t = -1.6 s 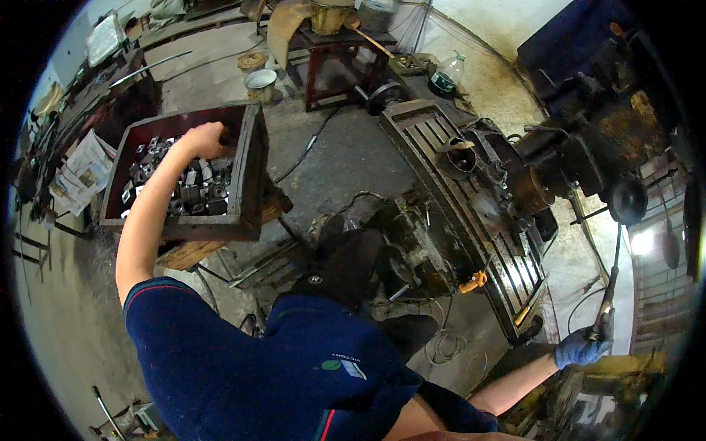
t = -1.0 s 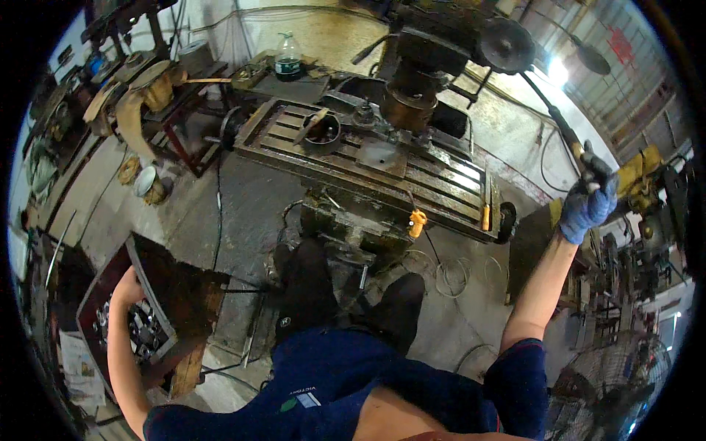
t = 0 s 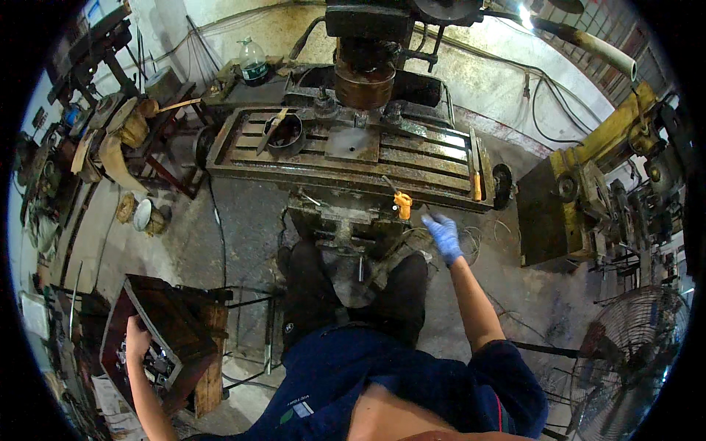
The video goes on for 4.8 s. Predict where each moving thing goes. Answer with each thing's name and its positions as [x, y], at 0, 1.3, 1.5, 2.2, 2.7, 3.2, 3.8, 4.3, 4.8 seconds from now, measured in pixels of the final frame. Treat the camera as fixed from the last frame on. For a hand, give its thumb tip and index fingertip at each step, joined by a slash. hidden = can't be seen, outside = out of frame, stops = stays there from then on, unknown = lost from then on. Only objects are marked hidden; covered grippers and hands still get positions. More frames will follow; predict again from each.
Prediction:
long machine feed lever with pipe handle: [574, 36] [574, 36] [574, 36] [574, 36] [574, 36] [574, 36] [560, 27] [527, 80] [525, 83]
orange air blow gun: [403, 204] [385, 145] [388, 164] [417, 184] [403, 204] stops
small metal block: hidden [278, 271] [301, 261] [340, 187] [350, 136] [362, 123] stops
left hand: [148, 329]/[143, 315] [273, 260]/[278, 257] [298, 251]/[302, 252] [337, 184]/[337, 185] [350, 142]/[350, 135] [360, 130]/[358, 122] [359, 126]/[354, 115] [359, 127]/[350, 120] [341, 129]/[336, 118]
right hand: [426, 216]/[425, 214] [386, 161]/[403, 163] [389, 178]/[410, 178] [407, 201]/[411, 195] [418, 220]/[424, 222] [478, 230]/[480, 232] [640, 63]/[633, 42] [594, 147]/[572, 129] [590, 148]/[566, 131]

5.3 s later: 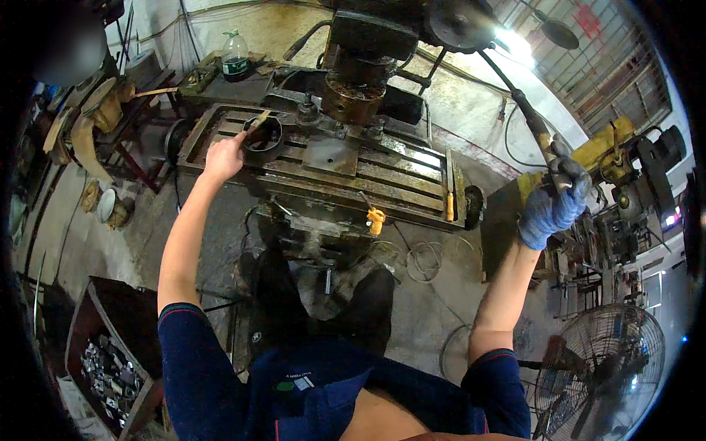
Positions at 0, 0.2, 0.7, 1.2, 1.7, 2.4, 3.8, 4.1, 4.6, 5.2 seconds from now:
long machine feed lever with pipe handle: [532, 118] [531, 125] [527, 124] [519, 127] [510, 130] [523, 138] hidden hidden hidden [583, 57]
orange air blow gun: [376, 219] [376, 219] [376, 219] [376, 219] [376, 219] [376, 219] [376, 219] [376, 219] [366, 218] [417, 218]
wooden-handled oil brush: [252, 128] [256, 123] [323, 133] [326, 136] [307, 143] [328, 156] [323, 134] [274, 122] [254, 130] [259, 133]
left hand: [239, 150]/[241, 131] [246, 139]/[247, 133] [319, 132]/[317, 128] [317, 141]/[317, 137] [289, 152]/[294, 148] [310, 165]/[314, 159] [304, 145]/[303, 140] [255, 140]/[254, 130] [247, 150]/[238, 138] [272, 229]/[275, 221]
right hand: [579, 176]/[560, 164] [575, 188]/[555, 173] [579, 191]/[556, 175] [565, 197]/[538, 191] [550, 202]/[523, 197] [549, 200]/[529, 181] [633, 110]/[620, 101] [511, 178]/[516, 167] [357, 234]/[361, 226] [404, 233]/[417, 220]

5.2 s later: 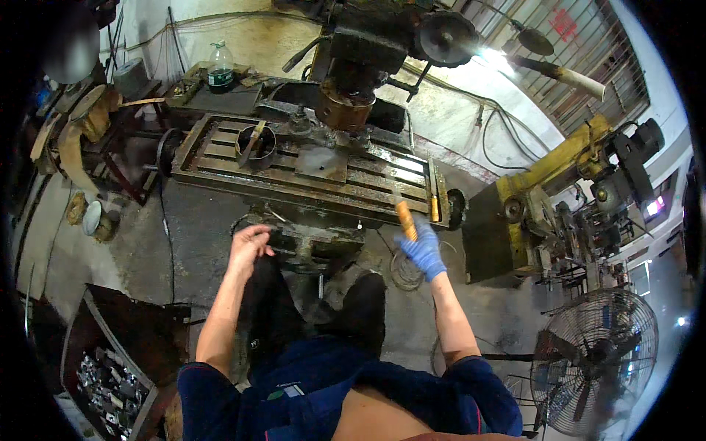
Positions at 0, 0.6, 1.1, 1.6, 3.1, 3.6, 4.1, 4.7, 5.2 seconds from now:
orange air blow gun: [405, 218] [358, 214] [353, 173] [357, 267] [342, 275] [344, 272] [343, 271] [352, 278] [370, 195]
small metal block: hidden hidden hidden hidden hidden hidden [82, 333] [275, 243] [267, 228]
left hand: [267, 236]/[269, 228] [287, 239]/[291, 229] [275, 239]/[280, 229] [302, 215]/[306, 208] [130, 322]/[123, 315] [126, 318]/[121, 312] [74, 333]/[73, 323] [260, 235]/[268, 233] [262, 226]/[264, 221]
right hand: [393, 234]/[405, 222] [359, 234]/[378, 232] [352, 186]/[368, 187] [360, 284]/[374, 277] [346, 297]/[354, 288] [346, 293]/[352, 282] [344, 294]/[349, 283] [350, 297]/[365, 289] [362, 208]/[364, 202]

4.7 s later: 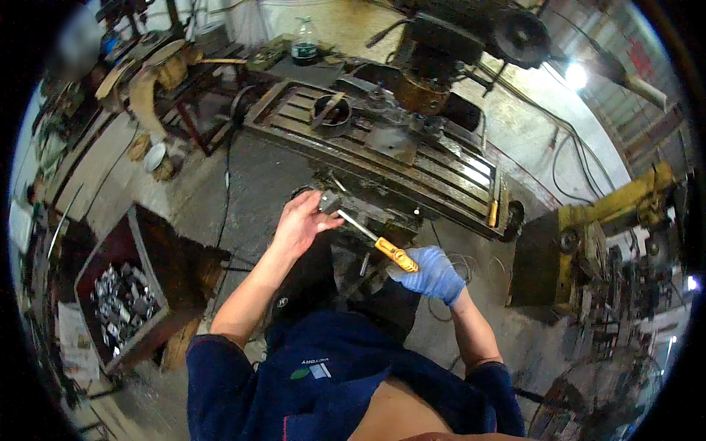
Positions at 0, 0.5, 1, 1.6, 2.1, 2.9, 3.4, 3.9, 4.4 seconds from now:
long machine feed lever with pipe handle: [618, 75] [618, 75] [618, 75] [618, 75] [618, 75] [593, 101] [571, 114] [564, 119] [565, 128]
orange air blow gun: [396, 255] [431, 179] [421, 210] stops
small metal block: [329, 203] [328, 186] [372, 151] [394, 128] [404, 121] [396, 120] [401, 120] stops
left hand: [316, 193]/[324, 194] [320, 185]/[323, 182] [368, 159]/[366, 150] [387, 136]/[388, 129] [399, 129]/[397, 122] [392, 129]/[386, 120] [397, 129]/[392, 121] [396, 130]/[387, 123] [386, 131]/[393, 128]
right hand: [389, 274]/[406, 270] [421, 191]/[424, 187] [418, 211]/[424, 213] [475, 279]/[476, 282] [484, 269]/[485, 272] [656, 160]/[645, 140] [621, 187]/[610, 172] [607, 194]/[592, 180] [599, 198]/[584, 179]

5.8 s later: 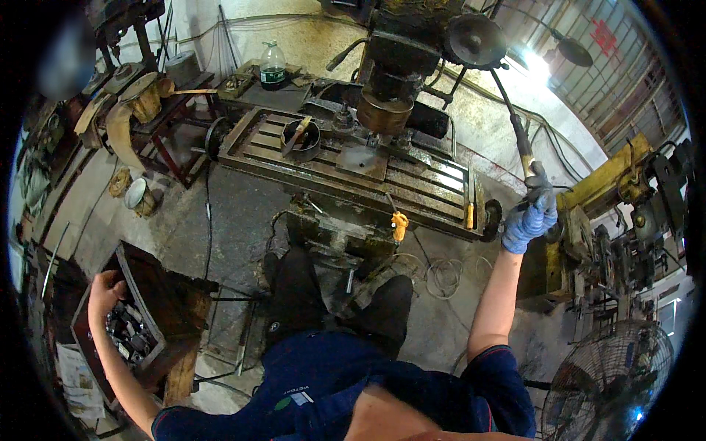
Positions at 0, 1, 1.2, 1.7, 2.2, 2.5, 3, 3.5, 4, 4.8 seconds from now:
long machine feed lever with pipe handle: [518, 132] [553, 130] [573, 115] [568, 74] stops
orange air blow gun: [399, 225] [399, 225] [399, 225] [399, 225] [402, 224] [425, 211] [389, 172] [402, 211] [420, 203] [399, 224]
small metal block: hidden [109, 272] [85, 271] [210, 221] [249, 192] [264, 213] [270, 230] [300, 223] [346, 195] [372, 143]
left hand: [118, 280]/[113, 273] [115, 279]/[108, 266] [90, 280]/[85, 261] [204, 223]/[209, 205] [239, 194]/[241, 186] [254, 202]/[256, 203] [264, 220]/[268, 224] [298, 216]/[300, 218] [345, 194]/[344, 192] [369, 150]/[369, 145]
right hand: [547, 192]/[537, 172] [584, 165]/[577, 142] [602, 142]/[601, 126] [537, 199]/[528, 187] [386, 233]/[389, 235] [408, 218]/[418, 210] [387, 183]/[406, 186] [399, 228]/[419, 234] [411, 218]/[414, 215] [447, 262]/[448, 262]

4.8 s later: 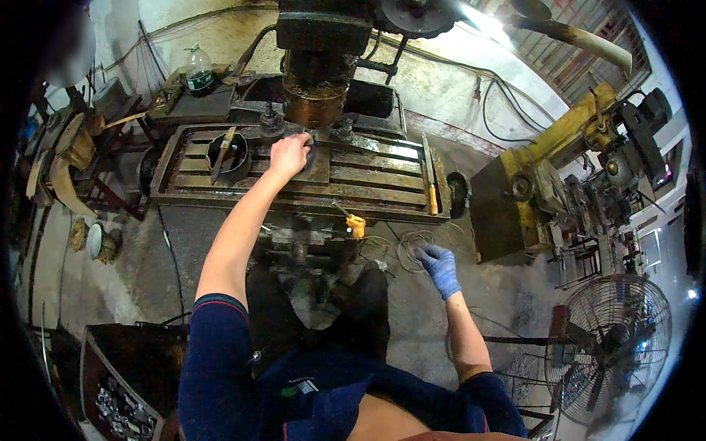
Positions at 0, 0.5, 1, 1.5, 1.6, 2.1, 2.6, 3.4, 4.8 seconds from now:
long machine feed lever with pipe handle: [563, 32] [563, 32] [525, 83] [501, 104] [502, 104] [508, 109] [518, 110] [517, 113] [495, 124]
wooden-handled oil brush: [223, 153] [223, 153] [223, 153] [223, 153] [223, 153] [224, 150] [223, 156] [201, 182] [292, 151]
left hand: [308, 148]/[307, 142] [303, 144]/[298, 129] [306, 143]/[299, 134] [306, 143]/[297, 136] [304, 143]/[297, 134] [224, 173]/[216, 150] [215, 165]/[215, 158] [186, 193]/[189, 180] [279, 158]/[284, 155]
right hand: [416, 254]/[418, 253] [579, 113]/[575, 92] [609, 153]/[582, 136] [564, 179]/[540, 172] [564, 179]/[539, 172] [566, 173]/[540, 169] [573, 171]/[546, 164] [572, 171]/[546, 158] [540, 187]/[514, 190]

